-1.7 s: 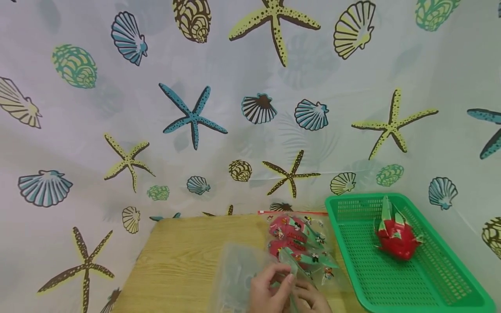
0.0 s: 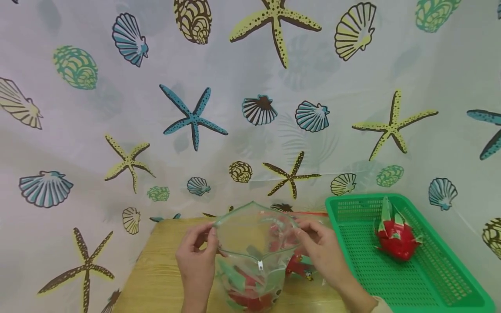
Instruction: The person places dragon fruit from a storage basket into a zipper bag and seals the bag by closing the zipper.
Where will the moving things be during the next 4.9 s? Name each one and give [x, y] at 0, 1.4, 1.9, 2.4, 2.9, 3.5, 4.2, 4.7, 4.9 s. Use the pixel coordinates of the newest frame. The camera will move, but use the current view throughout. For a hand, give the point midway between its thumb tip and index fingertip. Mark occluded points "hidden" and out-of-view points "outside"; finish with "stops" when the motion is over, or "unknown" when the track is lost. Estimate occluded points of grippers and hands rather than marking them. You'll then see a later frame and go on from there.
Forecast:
clear zipper bag with green seal: [254, 259] [279, 262] stops
red dragon fruit with green leaves: [398, 238] [398, 238] [398, 238] [390, 236] [389, 236] [386, 239] [388, 246] [380, 245] [378, 244]
left hand: [219, 222] [259, 235] [261, 238] stops
right hand: [292, 227] [344, 223] [373, 228] [380, 223] [379, 222] [380, 224] [382, 238] [382, 227] [381, 226]

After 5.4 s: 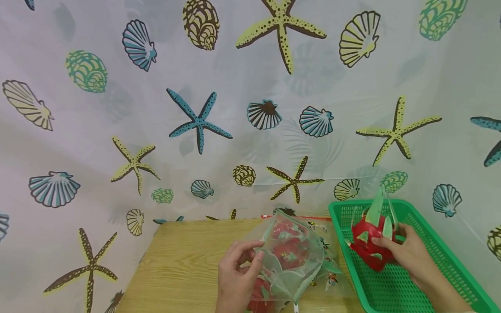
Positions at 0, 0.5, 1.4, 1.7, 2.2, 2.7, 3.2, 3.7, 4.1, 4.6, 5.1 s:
clear zipper bag with green seal: [282, 267] [282, 267] [277, 276] [277, 279] [279, 285] [277, 286] [276, 278] [281, 279] [282, 277] [274, 272] [274, 269]
red dragon fruit with green leaves: [373, 241] [355, 235] [316, 242] [314, 241] [295, 246] [288, 256] [282, 269] [284, 276] [284, 286] [285, 282] [281, 277]
left hand: [265, 242] [267, 242] [269, 239] [268, 238] [264, 237] [268, 237] [267, 235] [270, 232] [276, 243] [274, 274] [276, 286]
right hand: [380, 224] [363, 219] [327, 225] [327, 225] [307, 235] [292, 251] [281, 261] [293, 228] [289, 229] [289, 221] [291, 218]

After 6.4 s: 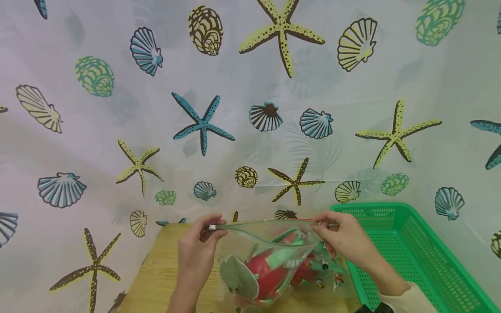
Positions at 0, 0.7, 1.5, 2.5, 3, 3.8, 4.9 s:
clear zipper bag with green seal: [265, 265] [274, 264] [277, 263] [299, 269] [298, 269] [283, 270] [285, 275]
red dragon fruit with green leaves: [268, 273] [279, 271] [282, 267] [297, 281] [300, 277] [291, 273] [288, 279]
left hand: [229, 221] [237, 225] [238, 234] [290, 290] [265, 258] [258, 236] [263, 242]
right hand: [309, 222] [318, 216] [320, 216] [322, 221] [329, 221] [303, 224] [268, 238]

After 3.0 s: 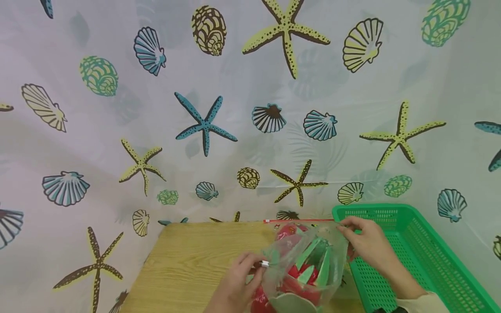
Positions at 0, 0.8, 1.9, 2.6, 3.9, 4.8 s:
clear zipper bag with green seal: [301, 271] [287, 273] [289, 278] [282, 279] [277, 278] [271, 274]
red dragon fruit with green leaves: [304, 280] [295, 276] [292, 283] [291, 283] [284, 280] [277, 277]
left hand: [268, 260] [262, 238] [267, 245] [258, 242] [241, 239] [223, 232]
right hand: [333, 223] [306, 227] [271, 241] [285, 242] [320, 243] [329, 237]

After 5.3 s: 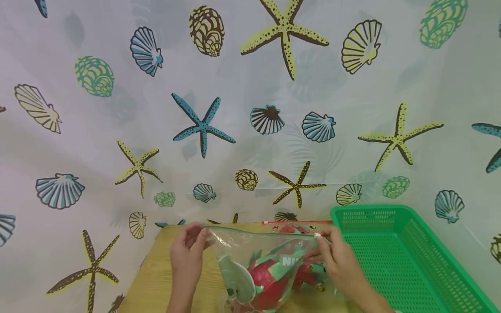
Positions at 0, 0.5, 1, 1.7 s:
clear zipper bag with green seal: [261, 270] [256, 273] [255, 265] [246, 259]
red dragon fruit with green leaves: [268, 279] [262, 282] [255, 274] [249, 254]
left hand: [209, 223] [223, 247] [242, 261] [232, 250]
right hand: [313, 232] [304, 230] [298, 232] [277, 267]

